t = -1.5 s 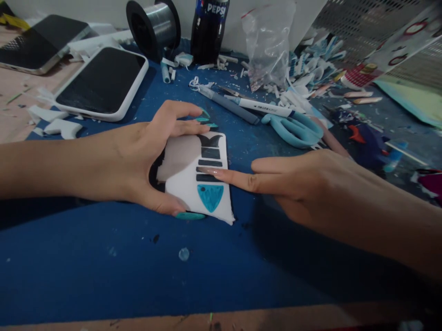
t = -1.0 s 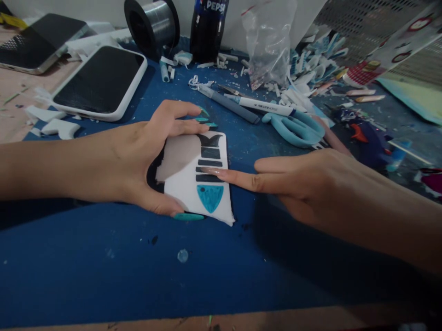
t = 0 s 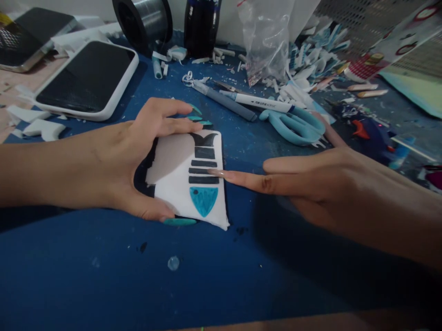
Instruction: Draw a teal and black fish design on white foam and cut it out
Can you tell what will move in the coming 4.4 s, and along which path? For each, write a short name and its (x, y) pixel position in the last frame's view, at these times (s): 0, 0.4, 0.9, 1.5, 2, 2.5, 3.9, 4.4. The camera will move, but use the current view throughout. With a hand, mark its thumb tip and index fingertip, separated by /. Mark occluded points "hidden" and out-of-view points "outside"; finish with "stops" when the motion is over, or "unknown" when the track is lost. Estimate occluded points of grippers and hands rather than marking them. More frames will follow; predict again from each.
left hand: (168, 211)/(197, 114) (170, 207)/(197, 118) (171, 209)/(197, 117) (180, 228)/(203, 114) (177, 222)/(201, 117) (172, 222)/(198, 116) (180, 217)/(196, 116) (176, 221)/(201, 118)

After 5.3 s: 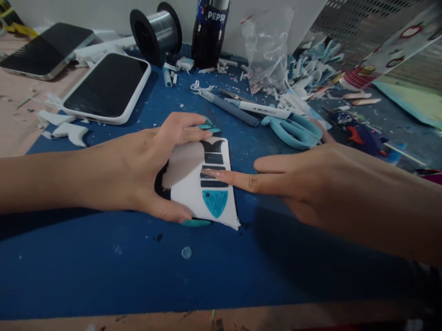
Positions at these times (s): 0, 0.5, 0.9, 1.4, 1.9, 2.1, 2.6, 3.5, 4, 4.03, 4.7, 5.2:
left hand: (184, 215)/(211, 121) (182, 213)/(210, 124) (182, 215)/(211, 123) (185, 212)/(207, 126) (187, 219)/(210, 125) (192, 211)/(208, 122) (187, 223)/(212, 124) (197, 218)/(207, 124) stops
right hand: (290, 174)/(212, 177) (288, 174)/(216, 175) (291, 170)/(220, 176) (291, 168)/(229, 178) unknown

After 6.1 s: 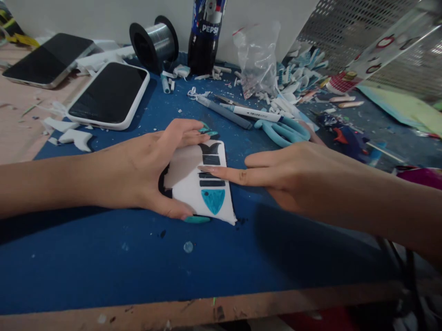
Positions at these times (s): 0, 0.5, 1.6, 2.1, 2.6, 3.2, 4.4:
left hand: (196, 209)/(206, 129) (193, 212)/(207, 128) (183, 213)/(206, 127) (187, 210)/(204, 126) (188, 209)/(204, 129) (191, 215)/(206, 126) (198, 209)/(205, 130)
right hand: (255, 168)/(205, 171) (262, 168)/(206, 170) (274, 170)/(217, 169) (289, 169)/(225, 172) (306, 161)/(251, 157) (266, 171)/(217, 169) (263, 167)/(210, 169)

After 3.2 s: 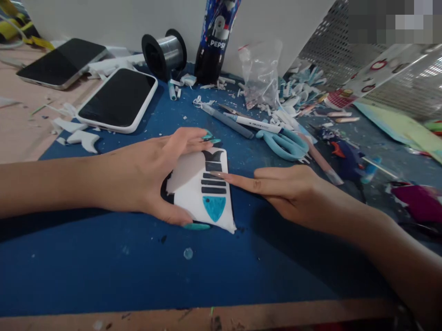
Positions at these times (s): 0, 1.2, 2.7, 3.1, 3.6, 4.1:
left hand: (191, 221)/(210, 134) (199, 216)/(208, 138) (187, 218)/(210, 136) (185, 220)/(211, 136) (195, 216)/(208, 137) (187, 221)/(210, 136)
right hand: (266, 181)/(218, 176) (263, 177)/(211, 176) (248, 181)/(213, 178) (275, 179)/(219, 179) (288, 174)/(240, 170) (258, 174)/(216, 173)

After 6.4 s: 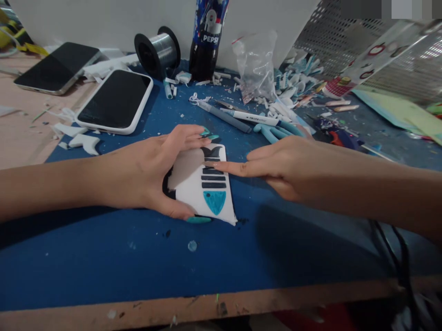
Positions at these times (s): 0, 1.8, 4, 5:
left hand: (189, 211)/(208, 132) (200, 213)/(205, 138) (193, 216)/(208, 134) (188, 217)/(208, 135)

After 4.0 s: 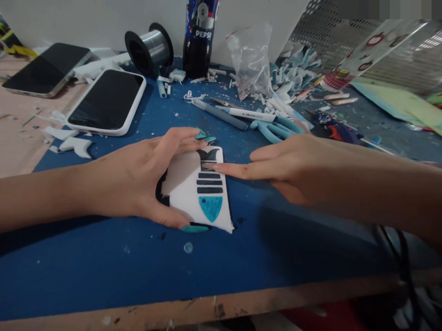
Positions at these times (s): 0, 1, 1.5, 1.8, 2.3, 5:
right hand: (252, 170)/(212, 169) (259, 167)/(212, 169) (269, 168)/(220, 170) (293, 166)/(235, 169) (250, 156)/(211, 159) unknown

